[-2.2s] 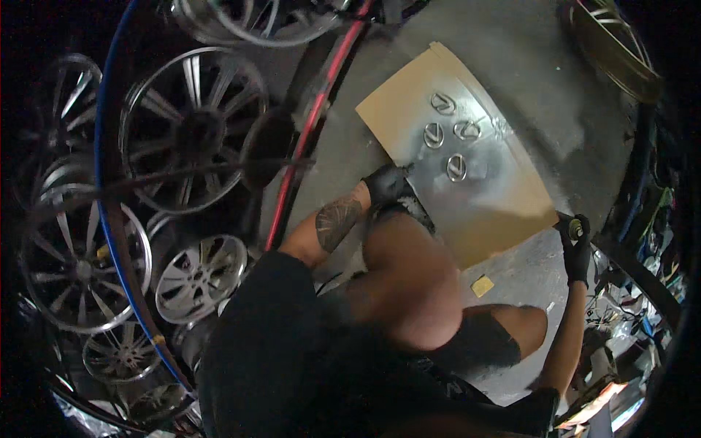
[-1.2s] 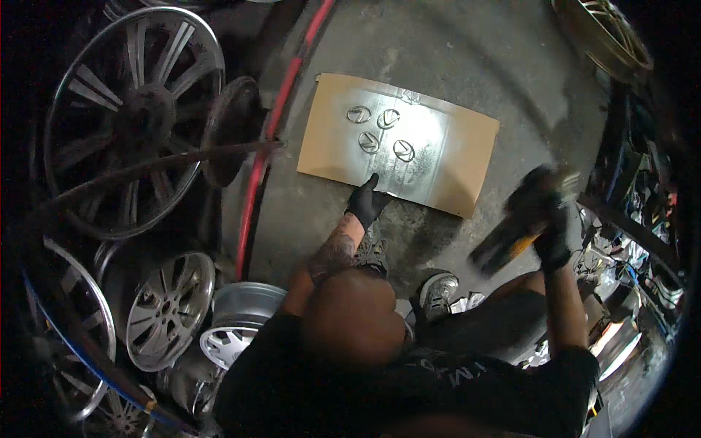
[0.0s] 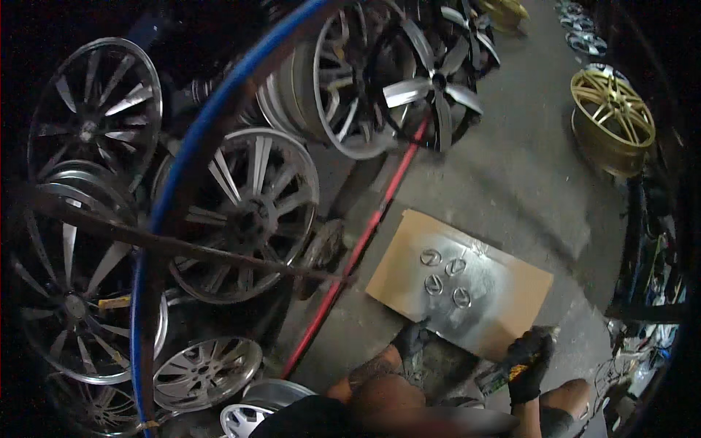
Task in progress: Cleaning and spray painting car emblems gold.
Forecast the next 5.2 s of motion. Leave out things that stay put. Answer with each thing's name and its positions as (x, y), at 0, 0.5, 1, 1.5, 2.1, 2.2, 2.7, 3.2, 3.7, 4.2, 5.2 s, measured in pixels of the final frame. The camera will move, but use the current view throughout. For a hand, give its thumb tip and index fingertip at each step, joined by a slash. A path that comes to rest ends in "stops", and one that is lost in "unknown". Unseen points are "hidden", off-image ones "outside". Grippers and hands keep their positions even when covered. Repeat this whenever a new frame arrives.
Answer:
cardboard sheet with four car emblems: (458, 285) (522, 259) (520, 288) (509, 372) outside outside hidden hidden hidden outside (108, 426)
spray paint can: (515, 364) outside hidden hidden hidden hidden hidden hidden hidden hidden hidden
left hand: (405, 340)/(412, 337) (453, 304)/(468, 305) (461, 344)/(468, 341) outside unknown
right hand: (531, 347)/(521, 337) (597, 383)/(575, 371) unknown

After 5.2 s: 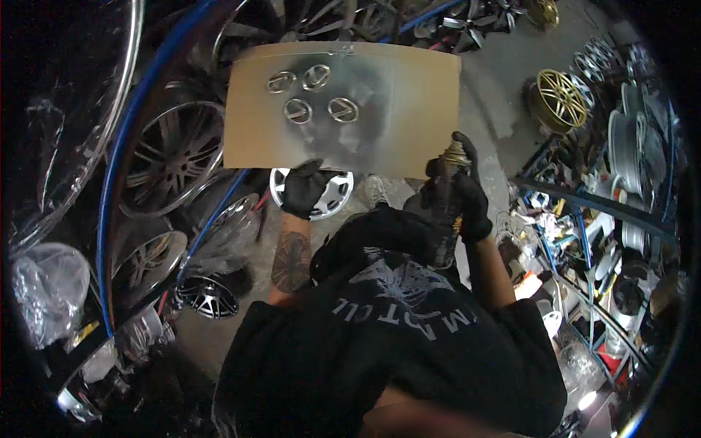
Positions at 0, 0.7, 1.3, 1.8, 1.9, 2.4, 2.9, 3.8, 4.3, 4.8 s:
spray paint can: (448, 203) (475, 182) (486, 184) (432, 212) (430, 210) (460, 173) (446, 173) (447, 157) (392, 195) (485, 144)
left hand: (310, 161)/(322, 153) (317, 169)/(324, 163) (317, 169)/(326, 161) (315, 171)/(324, 164) (315, 173)/(325, 166) (316, 179)/(325, 170) (321, 180)/(327, 173) stops
right hand: (463, 179)/(457, 136) (471, 155)/(491, 130) (475, 159)/(499, 133) (421, 221)/(424, 192) (422, 216)/(422, 187) (447, 153)/(468, 124) (428, 157)/(441, 126) (432, 134)/(448, 103) (387, 200)/(368, 161) (463, 122)/(476, 79)

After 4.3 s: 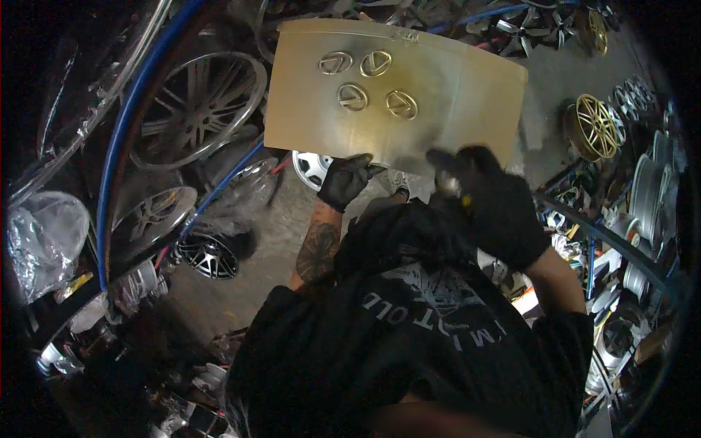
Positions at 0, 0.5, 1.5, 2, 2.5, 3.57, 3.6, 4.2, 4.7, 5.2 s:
cardboard sheet with four car emblems: (396, 99) (393, 97) (394, 102) (393, 102) (393, 103) (386, 103) stops
spray paint can: (455, 197) (546, 165) (531, 138) (435, 159) (479, 64) (376, 152) (367, 145) (381, 154) (438, 98) (487, 176)
left hand: (359, 162)/(363, 156) (359, 161)/(363, 155) (356, 167)/(362, 162) (358, 166)/(362, 161) (362, 164)/(364, 161) (360, 169)/(364, 156) (358, 170)/(362, 157) (372, 167)/(376, 156) (368, 171)/(370, 161) (372, 170)/(376, 163)
right hand: (446, 200)/(436, 155) (530, 137)/(553, 100) (528, 94)/(556, 72) (419, 162)/(424, 123) (461, 52)/(472, 13) (368, 152)/(348, 114) (363, 155)/(340, 119) (382, 152)/(347, 124) (409, 108)/(395, 60) (463, 169)/(455, 124)

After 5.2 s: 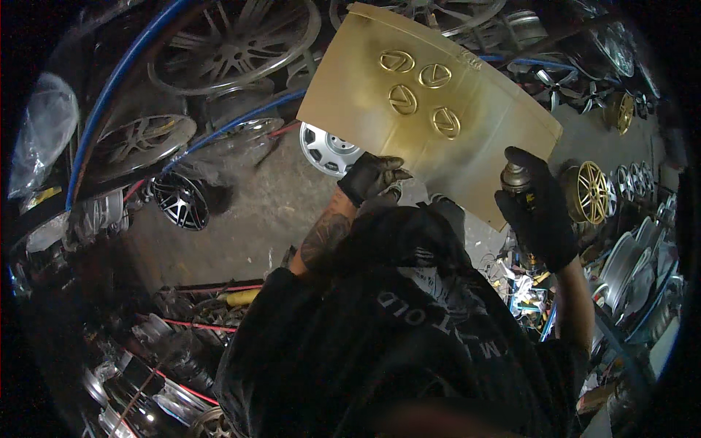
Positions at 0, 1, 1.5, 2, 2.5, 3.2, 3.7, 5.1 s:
cardboard sheet with four car emblems: (429, 109) (426, 115) (425, 117) (423, 119) (421, 124) (427, 124) (425, 125) (425, 130)
spray paint can: (524, 203) (438, 208) (512, 110) (586, 148) (517, 91) (584, 81) (537, 75) (542, 118)
left hand: (394, 163)/(399, 157) (393, 166)/(396, 151) (390, 172)/(396, 161) (391, 175)/(396, 169) (388, 179)/(394, 170) (392, 181)/(398, 172) (393, 182)/(399, 175) (393, 192)/(398, 191)
right hand: (504, 190)/(511, 150) (464, 211)/(444, 185) (462, 58)/(460, 15) (516, 143)/(513, 104) (450, 40)/outside (495, 34)/outside (530, 47)/(526, 15) (523, 92)/(518, 52)

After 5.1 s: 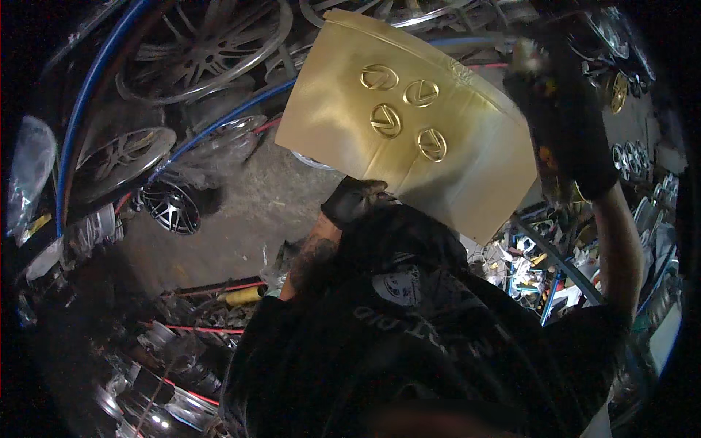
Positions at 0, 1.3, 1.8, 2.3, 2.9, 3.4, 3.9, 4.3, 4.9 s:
spray paint can: (544, 120) (520, 114) (531, 164) (546, 204) (541, 245) (525, 267) (550, 228) (566, 220) (461, 251)
left hand: (381, 191)/(387, 188) (369, 209)/(374, 201) (375, 203)/(384, 196) (371, 201)/(379, 196) (370, 197)/(373, 193) (365, 201)/(370, 193) (367, 202)/(370, 191) (378, 204)/(380, 192) (377, 193)/(382, 189)
right hand: (523, 89)/(519, 44) (494, 103)/(492, 52) (514, 160)/(522, 112) (552, 176)/(580, 150) (544, 220)/(573, 197) (517, 257)/(533, 227) (562, 207)/(577, 185) (581, 185)/(602, 166) (445, 263)/(439, 234)

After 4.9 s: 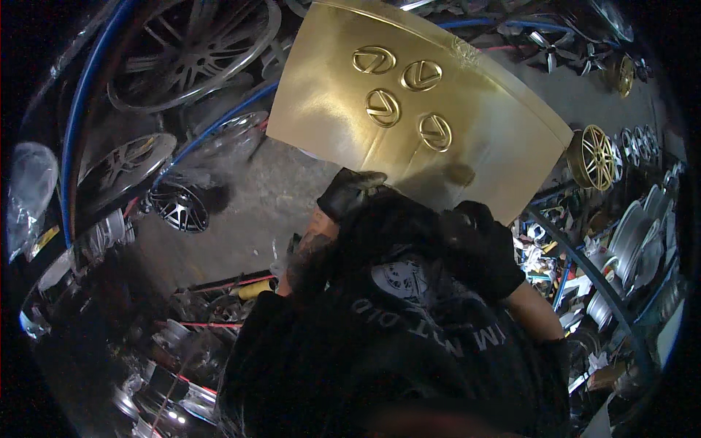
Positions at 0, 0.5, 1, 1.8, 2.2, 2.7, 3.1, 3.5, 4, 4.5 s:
cardboard sheet with four car emblems: (416, 109) (415, 109) (417, 107) (417, 107) (420, 106) (412, 106) (413, 107) (403, 118) (398, 130) (363, 162)
spray paint can: (466, 239) (514, 228) (485, 235) (456, 241) (499, 252) (579, 97) (554, 44) (591, 86) (542, 39) (378, 10)
left hand: (378, 181)/(383, 177) (380, 190)/(385, 182) (385, 188)/(389, 181) (387, 191)/(389, 186) (382, 191)/(384, 182) (386, 190)/(392, 180) (397, 188)/(401, 180) (406, 204)/(406, 195) (445, 202)/(438, 197) (447, 203)/(437, 199)
right hand: (450, 252)/(441, 221) (493, 214)/(519, 184) (468, 233)/(480, 203) (430, 246)/(447, 224) (486, 244)/(502, 218) (593, 111)/(599, 84) (527, 23)/outside (576, 54)/(569, 24) (512, 14)/outside (362, 25)/(307, 15)

